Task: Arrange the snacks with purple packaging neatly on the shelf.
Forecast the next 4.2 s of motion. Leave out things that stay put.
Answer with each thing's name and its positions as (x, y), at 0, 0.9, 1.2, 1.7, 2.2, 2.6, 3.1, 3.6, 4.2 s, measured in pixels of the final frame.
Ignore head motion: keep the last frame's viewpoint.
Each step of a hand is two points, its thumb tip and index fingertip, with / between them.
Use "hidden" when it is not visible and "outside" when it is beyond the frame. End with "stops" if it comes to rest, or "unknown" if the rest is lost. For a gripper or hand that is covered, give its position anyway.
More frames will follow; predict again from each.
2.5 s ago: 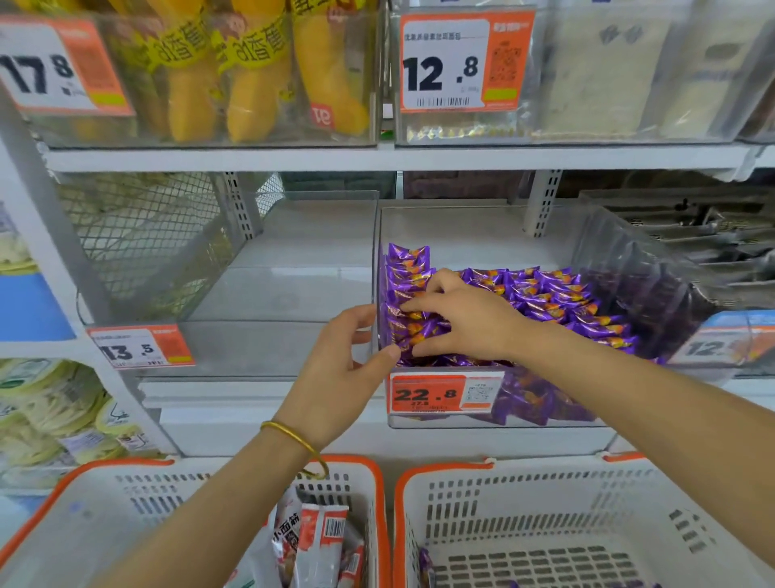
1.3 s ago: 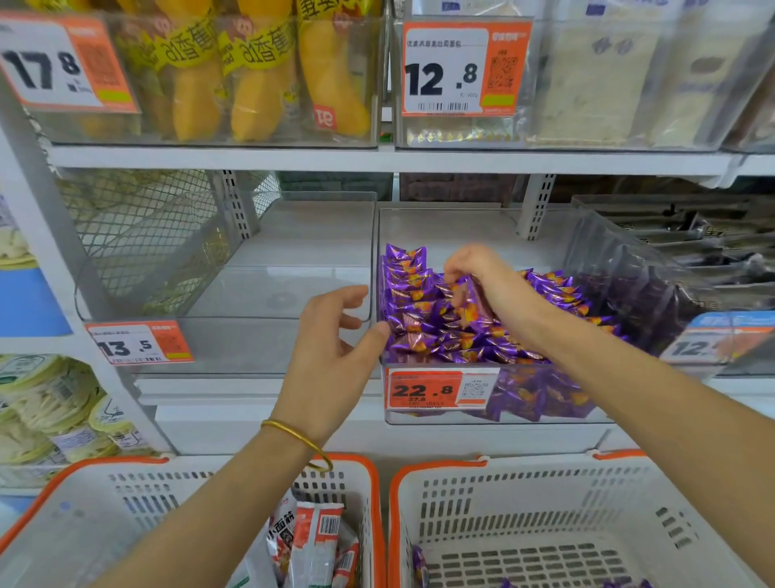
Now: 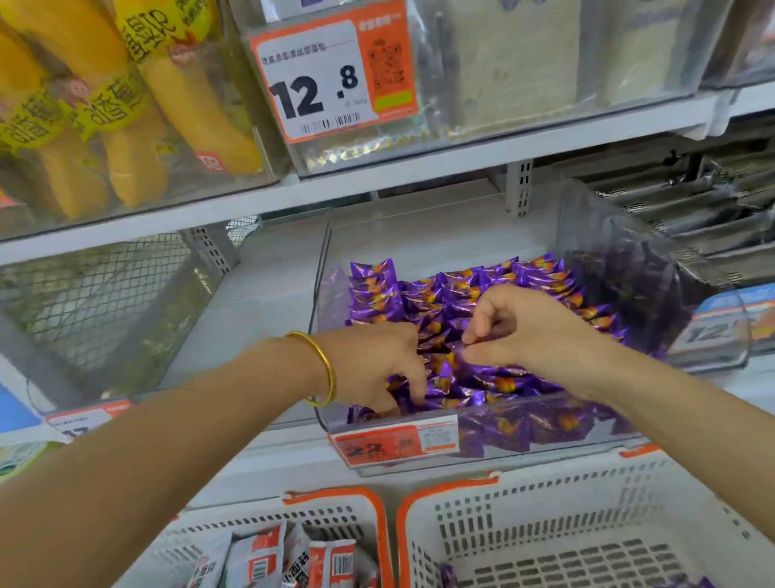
purple snack packet: (448, 576) (448, 576) (448, 576) (448, 576) (448, 576) hidden hidden hidden outside
left hand: (400, 406)/(431, 392) (326, 318)/(340, 299) (314, 387)/(324, 345) (327, 423)/(320, 380) (300, 441)/(304, 394) outside outside/(493, 570) outside outside
right hand: (458, 355)/(474, 338) (387, 402)/(384, 387) (396, 401)/(396, 365) (356, 410)/(364, 353) (355, 401)/(352, 337) outside outside outside outside

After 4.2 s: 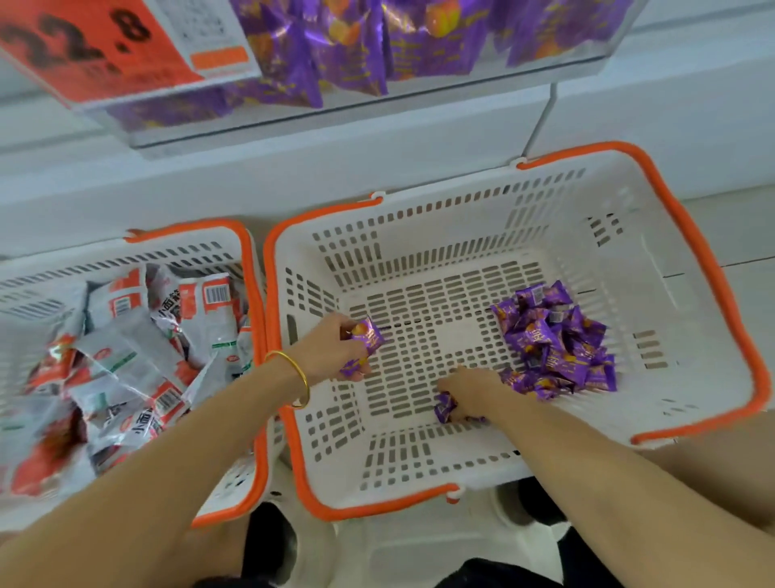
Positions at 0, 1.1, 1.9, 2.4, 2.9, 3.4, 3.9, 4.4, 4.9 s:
small stack of purple snack packets: (448, 407) (353, 336) (310, 322) (293, 266) (299, 294) (160, 17) outside outside outside
purple snack packet: (361, 346) (363, 378) stops
left hand: (365, 348)/(369, 336) (325, 321)/(347, 327) (266, 221)/(342, 269) (295, 281)/(298, 230) (262, 223)/(350, 231) (190, 64)/outside outside outside unknown
right hand: (455, 411)/(444, 394) (370, 341)/(361, 276) (361, 312)/(295, 263) (343, 260)/(329, 214) (316, 308)/(325, 235) (220, 167)/outside outside outside unknown

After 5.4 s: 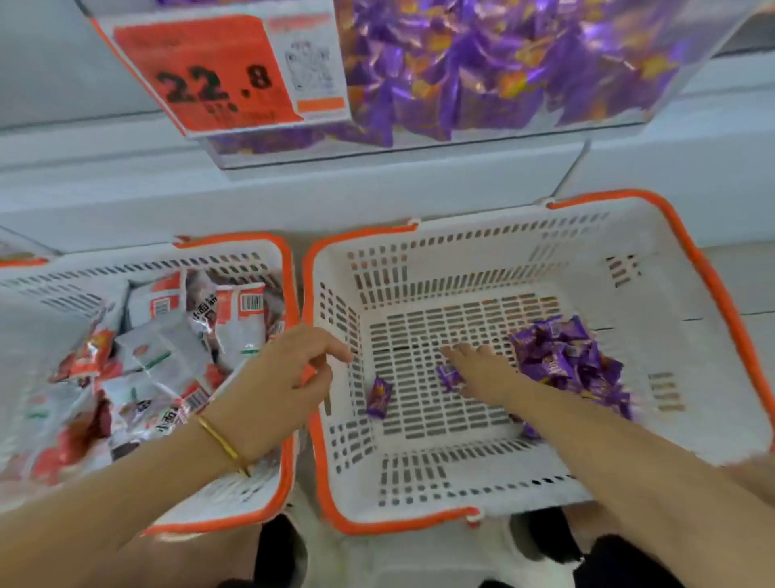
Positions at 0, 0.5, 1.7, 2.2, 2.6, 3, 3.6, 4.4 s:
purple snack packet: (379, 396) (379, 418) (367, 308) (378, 243) outside outside outside hidden
purple snack packet: (449, 376) hidden (402, 308) (387, 240) outside hidden hidden hidden
left hand: (329, 360)/(358, 358) (328, 350)/(352, 343) (336, 256)/(395, 292) (363, 293)/(367, 205) outside outside outside (435, 364)/(463, 356)
right hand: (463, 381)/(447, 346) (386, 423)/(375, 404) (395, 348)/(363, 298) (383, 278)/(362, 186) outside outside outside (544, 380)/(509, 320)

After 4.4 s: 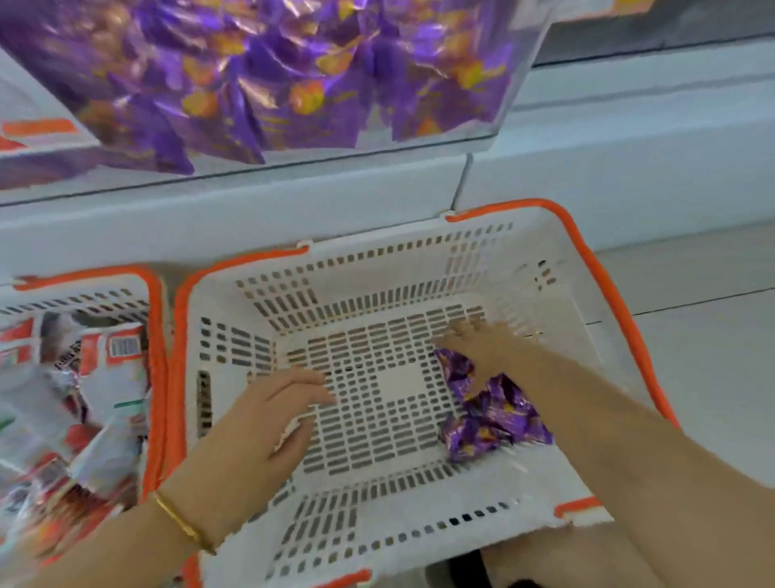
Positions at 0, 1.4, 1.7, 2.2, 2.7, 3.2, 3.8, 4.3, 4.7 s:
few purple snack packets: (460, 367) (116, 416) (142, 362) (185, 326) (80, 328) outside outside outside outside
pair of purple snack packets: hidden (109, 382) (66, 332) (129, 341) (81, 306) outside outside outside outside
left hand: (314, 412)/(343, 400) (90, 420)/(201, 351) (62, 320)/(102, 341) (179, 364)/(143, 315) (119, 330)/(133, 275) (15, 273)/(8, 251) outside outside outside
right hand: (468, 397)/(433, 336) (141, 437)/(177, 360) (178, 335)/(203, 329) (191, 288)/(192, 285) (125, 343)/(155, 273) outside outside outside outside

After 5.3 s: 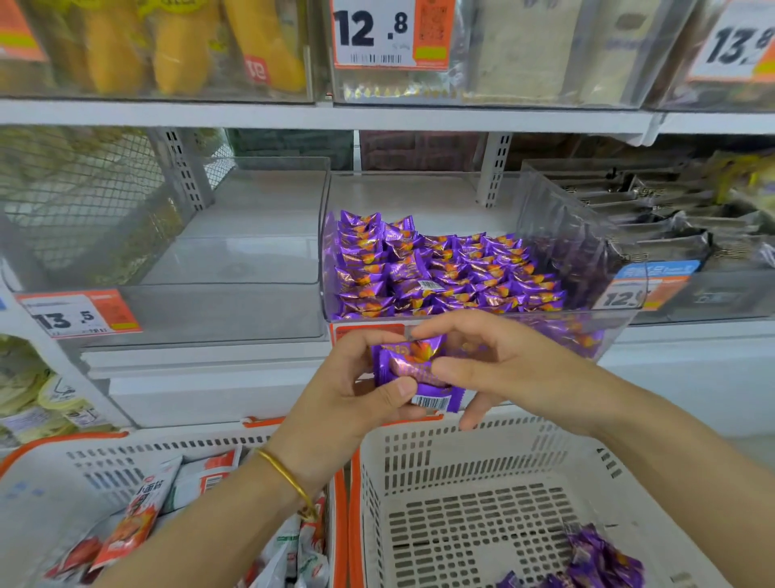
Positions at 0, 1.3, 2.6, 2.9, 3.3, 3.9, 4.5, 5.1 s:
pair of purple snack packets: (418, 372) (440, 351) (473, 278) (429, 281) (414, 291) (415, 284) (420, 281) hidden
left hand: (427, 383)/(411, 343) (412, 388)/(398, 376) (408, 263)/(411, 254) (394, 251)/(405, 255) (411, 270)/(407, 262) (410, 293)/(403, 263) (414, 285)/(408, 247) (547, 543)/(555, 533)
right hand: (433, 367)/(407, 336) (463, 312)/(454, 328) (470, 276)/(464, 257) (431, 287)/(427, 266) (408, 289)/(422, 266) (419, 254)/(416, 256) (471, 234)/(466, 223) (602, 554)/(581, 513)

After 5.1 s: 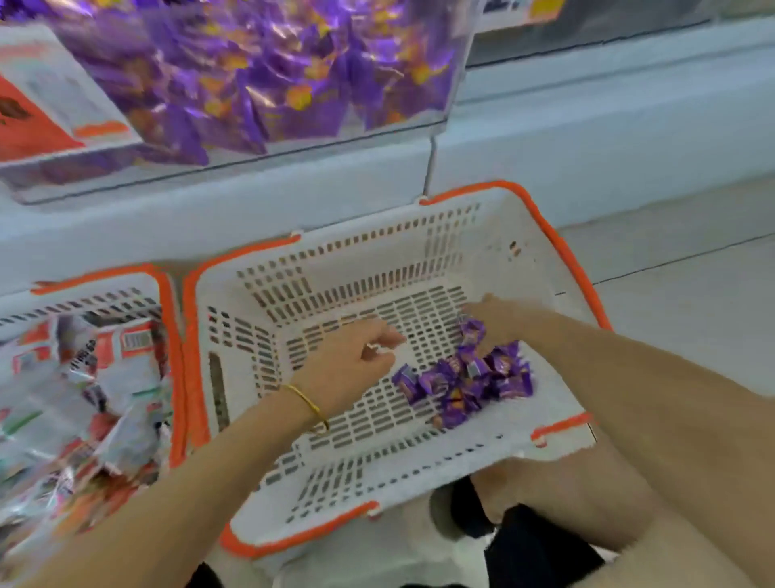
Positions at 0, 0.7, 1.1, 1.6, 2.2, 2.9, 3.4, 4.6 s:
handful of purple snack packets: (490, 361) (439, 367) (376, 321) (253, 324) (247, 314) (220, 286) (190, 277) (110, 267)
left hand: (396, 347)/(408, 335) (382, 360)/(394, 352) (331, 316)/(322, 311) (234, 309)/(239, 303) (215, 295)/(237, 283) (191, 289)/(188, 239) (159, 249)/(177, 216) (95, 249)/(131, 186)
right hand: (475, 339)/(463, 306) (434, 383)/(441, 340) (361, 319)/(356, 283) (258, 315)/(262, 285) (254, 282)/(249, 277) (232, 269)/(252, 234) (216, 323)/(190, 247) (205, 321)/(120, 259)

